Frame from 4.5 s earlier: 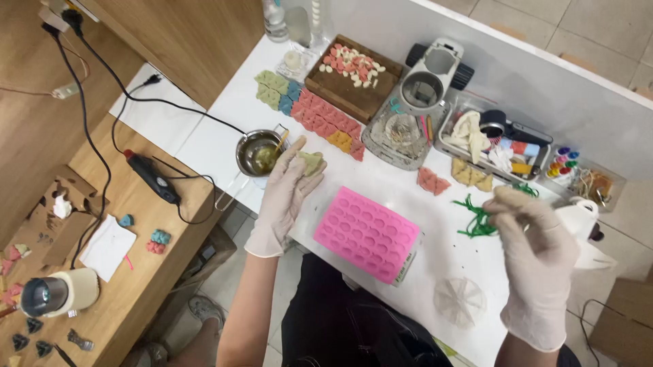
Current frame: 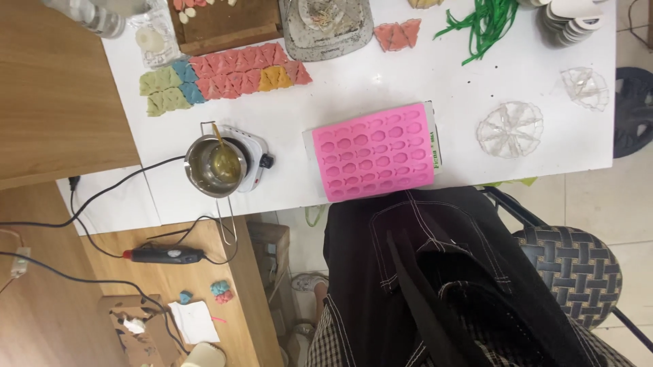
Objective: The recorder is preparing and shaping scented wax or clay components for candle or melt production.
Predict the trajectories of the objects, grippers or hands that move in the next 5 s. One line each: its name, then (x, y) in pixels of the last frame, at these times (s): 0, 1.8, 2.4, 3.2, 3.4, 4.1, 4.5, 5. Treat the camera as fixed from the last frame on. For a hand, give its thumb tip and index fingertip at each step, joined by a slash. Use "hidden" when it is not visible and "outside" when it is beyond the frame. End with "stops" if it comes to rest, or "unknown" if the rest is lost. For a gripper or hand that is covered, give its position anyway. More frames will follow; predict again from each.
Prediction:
yellow triangular wax piece: hidden hidden hidden (404, 2) (403, 6) (366, 116) (378, 139) (390, 110)
pink silicone mold: (372, 152) (372, 152) (372, 152) (357, 164) (362, 163) (353, 178) stops

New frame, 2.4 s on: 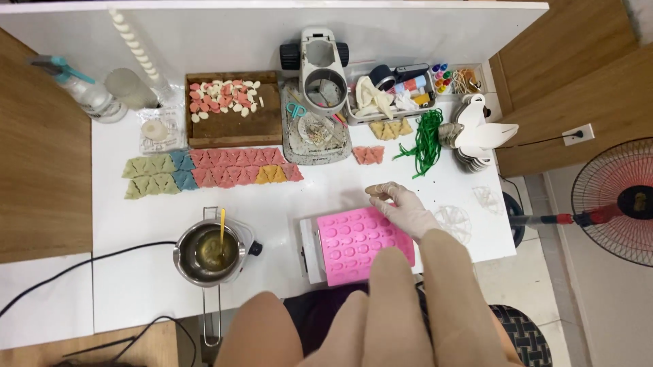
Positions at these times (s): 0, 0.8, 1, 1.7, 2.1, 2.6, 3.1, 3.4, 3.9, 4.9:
yellow triangular wax piece: hidden (382, 129) (380, 132) (386, 201) (400, 218) (410, 196) (398, 198) (399, 198) (403, 195) (398, 191)
pink silicone mold: (363, 243) (372, 244) (374, 243) (377, 248) stops
left hand: (439, 280)/(419, 219) (351, 271)/(342, 249) (349, 268)/(341, 249) (383, 213)/(370, 199) (390, 219)/(384, 206) (409, 204)/(393, 186) (394, 204)/(385, 184) (395, 204)/(387, 183) (403, 202)/(390, 183) (398, 198)/(384, 178)
right hand: (375, 203)/(371, 194) (370, 135)/(391, 122) (371, 136)/(391, 127) (386, 213)/(401, 199) (417, 227)/(404, 203) (415, 206)/(404, 196) (404, 207)/(393, 200) (407, 205)/(395, 198) (412, 199)/(399, 195) (411, 202)/(398, 192)

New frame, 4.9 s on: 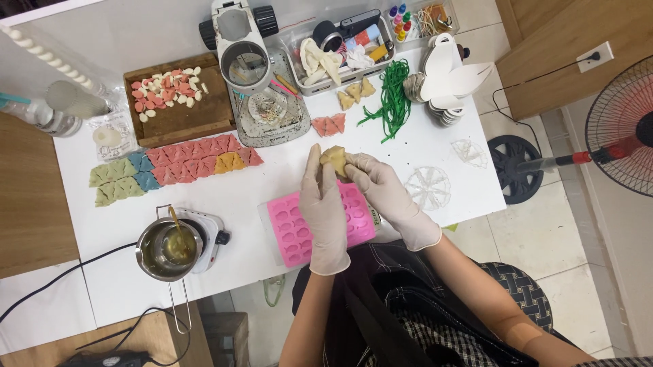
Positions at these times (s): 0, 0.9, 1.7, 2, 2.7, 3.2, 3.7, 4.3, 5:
yellow triangular wax piece: (334, 158) (333, 157) (374, 165) (411, 157) (376, 140) (381, 140) (384, 142) (385, 143) (389, 145)
left hand: (331, 166)/(316, 146) (332, 166)/(314, 143) (374, 176)/(365, 152) (400, 170)/(412, 144) (375, 152)/(364, 127) (378, 149)/(368, 125) (383, 154)/(374, 126) (382, 155)/(374, 126) (380, 158)/(379, 124)
right hand: (348, 169)/(337, 159) (354, 167)/(343, 168) (393, 162)/(376, 163) (423, 148)/(406, 149) (406, 147)/(385, 140) (397, 157)/(393, 139) (388, 157)/(385, 147) (384, 160)/(385, 154) (386, 159)/(387, 157)

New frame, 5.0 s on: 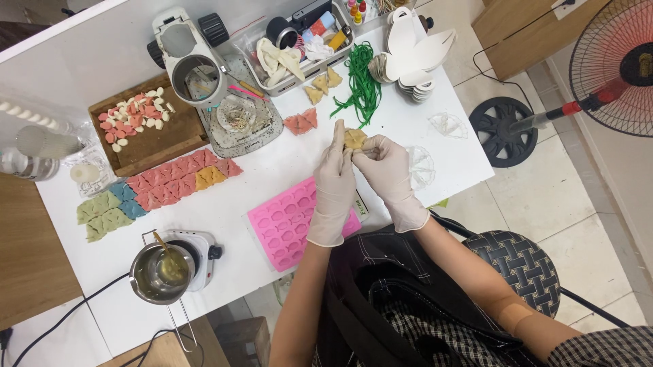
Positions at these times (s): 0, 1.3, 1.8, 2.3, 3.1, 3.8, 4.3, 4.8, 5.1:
yellow triangular wax piece: (354, 139) (356, 140) (356, 141) (346, 139) (313, 207) (299, 221) stops
left hand: (347, 153)/(338, 119) (354, 153)/(343, 121) (354, 151)/(345, 121) (341, 144)/(329, 121) (309, 209)/(302, 194) (397, 201)/(385, 199) (412, 219)/(412, 215) (224, 112)/(246, 80) (203, 101)/(228, 72)
right hand: (357, 152)/(358, 149) (368, 143)/(363, 142) (369, 145)/(364, 140) (367, 140)/(355, 135) (341, 173)/(329, 142) (360, 76)/(331, 52) (411, 47)/(354, 26) (268, 232)/(282, 208) (276, 259)/(282, 261)

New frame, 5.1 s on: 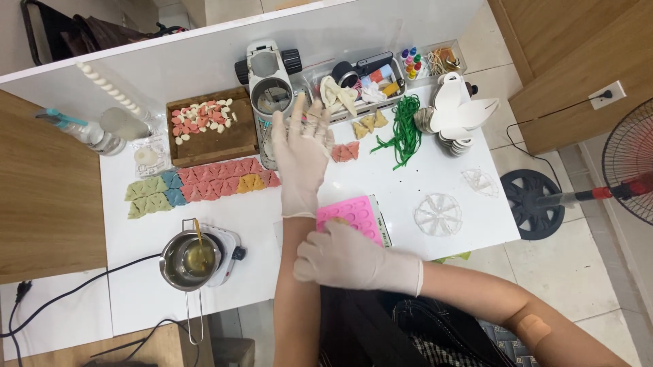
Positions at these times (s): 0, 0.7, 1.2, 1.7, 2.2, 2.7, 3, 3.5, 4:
left hand: (276, 113)/(299, 94) (247, 115)/(282, 95) (212, 135)/(260, 74) (208, 125)/(261, 56) (175, 134)/(227, 48) (309, 206)/(313, 195) (318, 226)/(320, 211) (344, 230)/(343, 217) (346, 228)/(341, 215)
right hand: (310, 261)/(317, 262) (312, 257)/(310, 255) (307, 240)/(314, 236) (317, 192)/(290, 206) (301, 237)/(292, 245) (352, 238)/(336, 199) (350, 239)/(341, 216) (355, 221)/(347, 231) (357, 226)/(351, 215)

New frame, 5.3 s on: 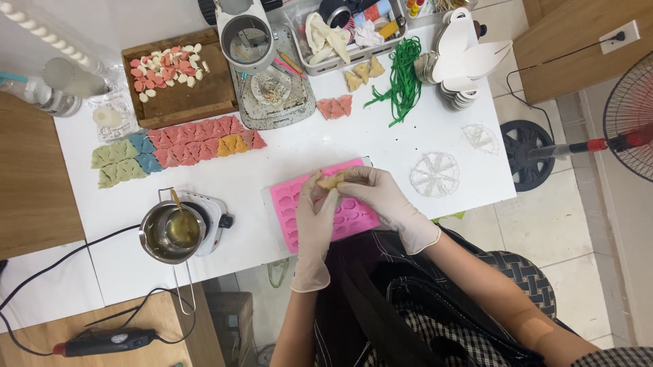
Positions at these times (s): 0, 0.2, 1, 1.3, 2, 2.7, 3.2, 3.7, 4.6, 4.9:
yellow triangular wax piece: (331, 181) (332, 181) (335, 186) (334, 187) (333, 195) (333, 193) (334, 190) (346, 191) (370, 244) (368, 213)
left hand: (333, 192)/(317, 174) (331, 192)/(322, 180) (333, 194)/(325, 186) (333, 195)/(323, 187) (314, 185)/(337, 177) (322, 182)/(339, 170) (316, 183)/(337, 167) (323, 183)/(346, 170) (377, 233)/(369, 190) (368, 196)/(363, 165)
right hand: (344, 190)/(339, 177) (345, 186)/(339, 176) (345, 195)/(346, 180) (345, 195)/(347, 182) (337, 213)/(330, 178) (338, 208)/(335, 197) (342, 202)/(343, 193) (354, 201)/(351, 183) (359, 217)/(345, 204) (374, 180)/(361, 168)

